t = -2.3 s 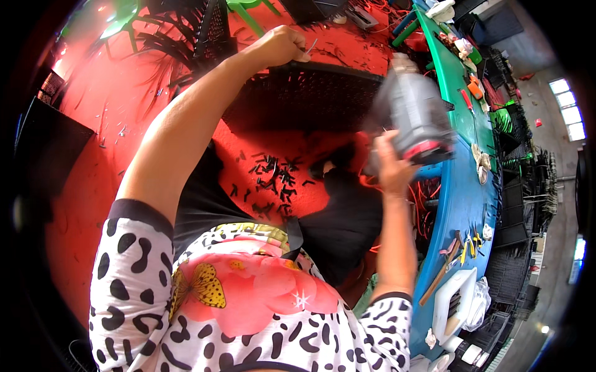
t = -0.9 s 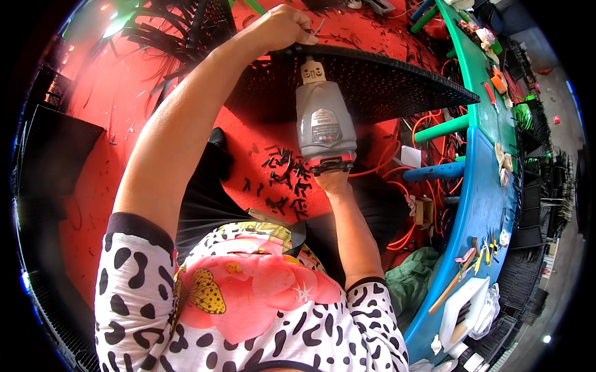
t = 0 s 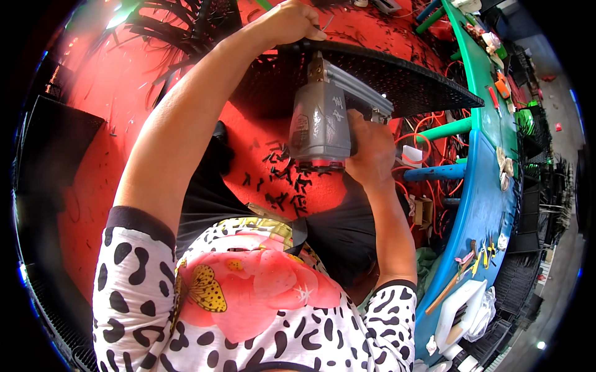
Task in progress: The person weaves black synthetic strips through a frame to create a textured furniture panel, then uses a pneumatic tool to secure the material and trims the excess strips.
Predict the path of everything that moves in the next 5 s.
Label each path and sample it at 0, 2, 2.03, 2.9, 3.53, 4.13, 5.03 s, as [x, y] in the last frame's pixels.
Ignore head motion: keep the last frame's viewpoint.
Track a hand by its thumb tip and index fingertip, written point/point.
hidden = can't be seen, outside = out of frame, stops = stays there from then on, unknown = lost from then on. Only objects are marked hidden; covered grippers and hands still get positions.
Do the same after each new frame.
grey pneumatic staple gun: [328, 113] [333, 104] [335, 104] [333, 108] [380, 115] [519, 167] [492, 177]
black woven furniture panel: [354, 79] [364, 76] [364, 76] [360, 78] [329, 79] [308, 124] [393, 88]
left hand: [321, 37]/[306, 35] [317, 27]/[308, 24] [317, 26]/[308, 23] [317, 27]/[306, 26] [317, 26]/[305, 25] [285, 72]/[286, 50] [339, 24]/[341, 13]
right hand: [343, 143]/[350, 107] [307, 128]/[315, 121] [307, 128]/[315, 121] [305, 128]/[309, 123] [342, 135]/[355, 128] [511, 178]/[528, 169] [498, 190]/[510, 189]

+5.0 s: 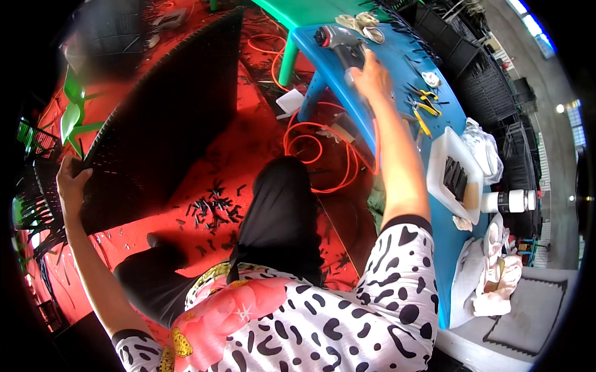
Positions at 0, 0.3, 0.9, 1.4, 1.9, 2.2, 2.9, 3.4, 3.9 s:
grey pneumatic staple gun: [350, 56] [354, 69] stops
black woven furniture panel: [163, 130] [166, 132] [131, 157] [98, 208] [97, 221] [87, 228] [84, 224] [90, 230] [156, 169]
wooden-handled hammer: [414, 182] [414, 182] [416, 169] [464, 112] [204, 208] [126, 235] [107, 216] [152, 213] [382, 170]
left hand: [86, 167]/[80, 160] [87, 167]/[82, 162] [82, 181]/[72, 180] [80, 205]/[67, 199] [78, 215]/[66, 210] [81, 226]/[71, 220] [80, 222]/[73, 214] [80, 221]/[72, 212] [97, 202]/[89, 201]
right hand: [355, 65]/[369, 48] [422, 127]/[427, 119] [409, 132]/[413, 130] [493, 81]/[495, 82] [195, 192]/[178, 178] [118, 240]/[105, 240] [101, 217]/[89, 214] [144, 213]/[127, 208] [372, 138]/[384, 123]

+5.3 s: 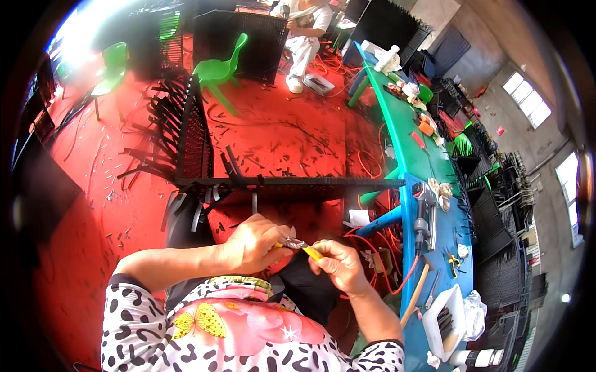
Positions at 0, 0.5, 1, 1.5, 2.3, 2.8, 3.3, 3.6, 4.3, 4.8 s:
black woven furniture panel: [275, 189] [275, 189] [267, 197] [267, 194] [257, 193] [255, 195] [255, 195] [248, 197] [258, 207] [261, 202]
yellow-handled cutting pliers: [302, 246] [301, 257] [293, 206] [289, 198] [290, 196] [445, 254] [449, 262] stops
left hand: [287, 253]/[291, 232] [275, 251]/[279, 234] [251, 192]/[254, 183] [257, 204]/[260, 200] [251, 218]/[256, 214] [273, 257]/[275, 250] [270, 277]/[269, 271] [265, 267]/[263, 261] [245, 208]/[245, 198] [251, 203]/[253, 197]
right hand: [318, 263]/[309, 251] [287, 279]/[292, 239] [300, 224]/[309, 197] [302, 203]/[305, 189] [301, 197]/[302, 191] [429, 250]/[446, 254] [353, 215]/[360, 203] [251, 205]/[251, 189] [263, 218]/[265, 216] [264, 199]/[267, 195]

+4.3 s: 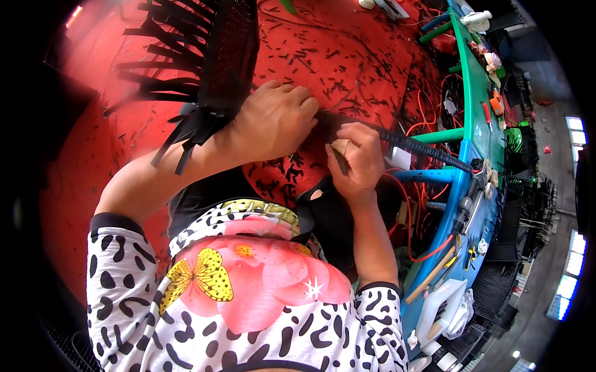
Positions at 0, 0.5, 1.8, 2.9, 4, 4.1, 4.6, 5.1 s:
black woven furniture panel: [321, 121] [324, 115] [287, 166] [237, 117] [274, 113] [276, 113] [279, 111] [284, 107]
left hand: [304, 119]/[309, 104] [313, 114]/[318, 106] [278, 167]/[280, 150] [244, 163]/[240, 156] [269, 126]/[257, 126] [268, 127]/[257, 128] [267, 134]/[266, 130] [264, 134]/[270, 124]
right hand: [329, 142]/[337, 140] [339, 114]/[345, 109] [293, 173]/[297, 167] [239, 175]/[237, 167] [278, 146]/[277, 143] [278, 143]/[278, 138] [278, 136]/[275, 130] [275, 136]/[273, 135]

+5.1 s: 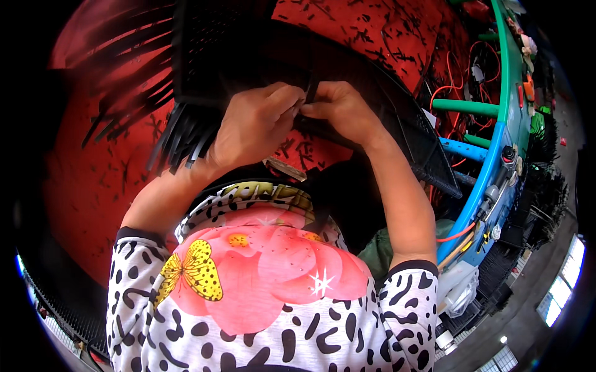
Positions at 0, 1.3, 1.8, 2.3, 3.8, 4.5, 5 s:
black woven furniture panel: [312, 67] [351, 52] [355, 59] [358, 56] [322, 82] [316, 100] [314, 94]
left hand: [287, 107]/[296, 95] [308, 140]/[314, 112] [311, 146]/[314, 124] [326, 144]/[361, 121] [304, 132]/[306, 121] [298, 130]/[308, 118] [299, 137]/[306, 122]
right hand: [300, 105]/[297, 104] [309, 106]/[314, 105] [310, 111]/[317, 109] [325, 112]/[327, 110] [305, 151]/[309, 165] [300, 166]/[305, 179] [310, 162]/[312, 172]

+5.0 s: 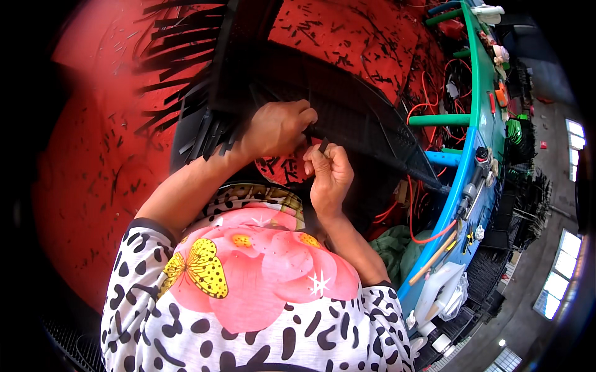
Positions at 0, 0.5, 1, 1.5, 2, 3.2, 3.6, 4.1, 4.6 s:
grey pneumatic staple gun: [480, 177] [480, 177] [480, 177] [480, 177] [480, 177] [480, 177] [480, 177] [487, 169] [388, 134]
black woven furniture panel: [317, 93] [310, 91] [313, 83] [314, 82] [320, 81] [394, 102] [367, 90] [333, 83] [311, 81]
left hand: [300, 132]/[308, 118] [301, 133]/[307, 117] [310, 130]/[313, 114] [310, 130]/[315, 115] [309, 126]/[321, 114] [354, 123]/[364, 111] [342, 118]/[349, 105] [314, 120]/[322, 107] [313, 127]/[317, 112]
right hand: [314, 148]/[315, 158] [324, 128]/[327, 139] [329, 90]/[336, 97] [314, 90]/[320, 94] [314, 93]/[320, 97] [479, 151]/[485, 155] [479, 166]/[484, 171] [480, 163]/[481, 168] [392, 163]/[389, 167]

